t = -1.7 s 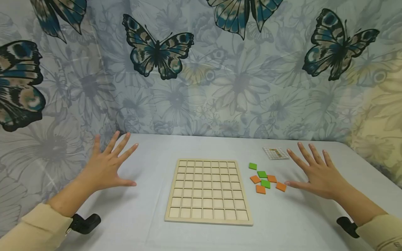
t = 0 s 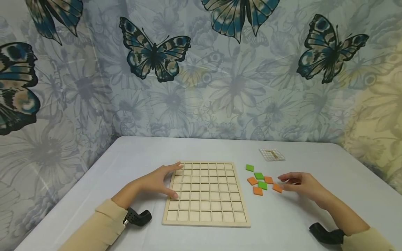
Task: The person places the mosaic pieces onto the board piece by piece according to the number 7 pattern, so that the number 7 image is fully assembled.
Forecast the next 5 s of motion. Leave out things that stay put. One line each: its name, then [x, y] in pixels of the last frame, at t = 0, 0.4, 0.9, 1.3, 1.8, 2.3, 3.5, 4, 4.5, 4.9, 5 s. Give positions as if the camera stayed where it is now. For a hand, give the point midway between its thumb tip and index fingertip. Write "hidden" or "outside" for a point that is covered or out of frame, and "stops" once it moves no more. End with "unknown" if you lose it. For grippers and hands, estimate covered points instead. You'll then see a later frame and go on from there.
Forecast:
orange square tile: [277, 188] [277, 188] [277, 188] [278, 189] [278, 188] [278, 189] [261, 170] [243, 167] [226, 164] [218, 164] [214, 164]
right hand: [285, 184] [286, 188] [285, 190] [285, 191] [286, 190] [287, 190] [269, 172] [250, 169] [233, 166] [224, 166] [221, 166]

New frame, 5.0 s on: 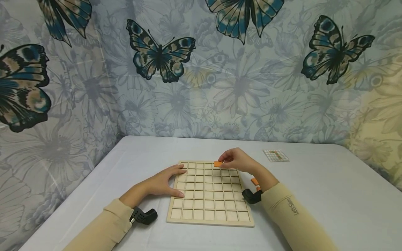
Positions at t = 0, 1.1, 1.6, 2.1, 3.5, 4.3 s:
orange square tile: [218, 164] [201, 169] stops
right hand: [225, 166] [207, 170] [206, 171] [205, 173] [205, 170] [215, 181]

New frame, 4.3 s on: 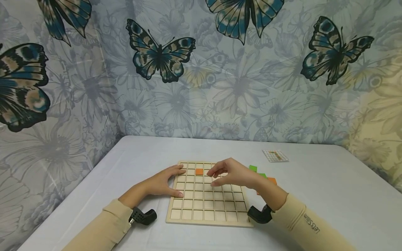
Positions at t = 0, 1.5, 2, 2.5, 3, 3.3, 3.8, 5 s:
right hand: [215, 181] [262, 187] [268, 182] [270, 184] [271, 189] stops

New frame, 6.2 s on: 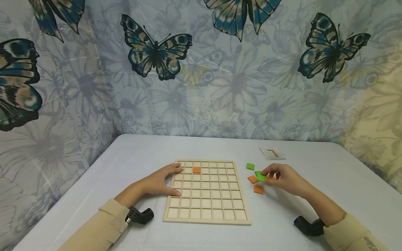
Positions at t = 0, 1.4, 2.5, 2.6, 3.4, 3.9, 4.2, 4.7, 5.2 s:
green square tile: [261, 178] [237, 171] [212, 166] [210, 165] [201, 161] [202, 164] [203, 167] stops
right hand: [268, 180] [244, 173] [219, 167] [217, 167] [207, 163] [208, 166] [209, 168] stops

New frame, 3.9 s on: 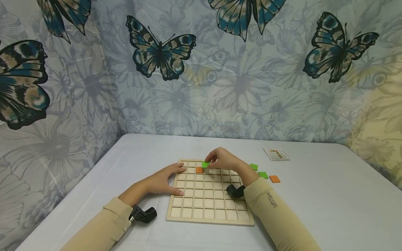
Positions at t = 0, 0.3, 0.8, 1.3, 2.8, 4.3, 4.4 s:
right hand: [212, 166] [212, 169] [213, 171] [213, 171] [224, 166] [256, 177] [257, 179]

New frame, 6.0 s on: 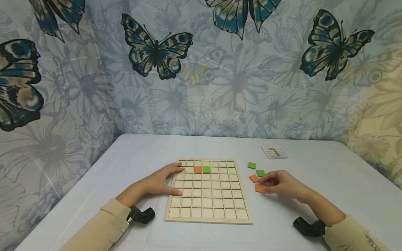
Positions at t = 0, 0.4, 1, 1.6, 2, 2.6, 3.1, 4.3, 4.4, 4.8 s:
orange square tile: [259, 188] [260, 189] [259, 189] [260, 189] [260, 189] [256, 184] [248, 178] [229, 166] [226, 165] [220, 162]
right hand: [265, 189] [265, 190] [266, 191] [266, 191] [266, 191] [262, 185] [255, 180] [234, 167] [232, 166] [225, 163]

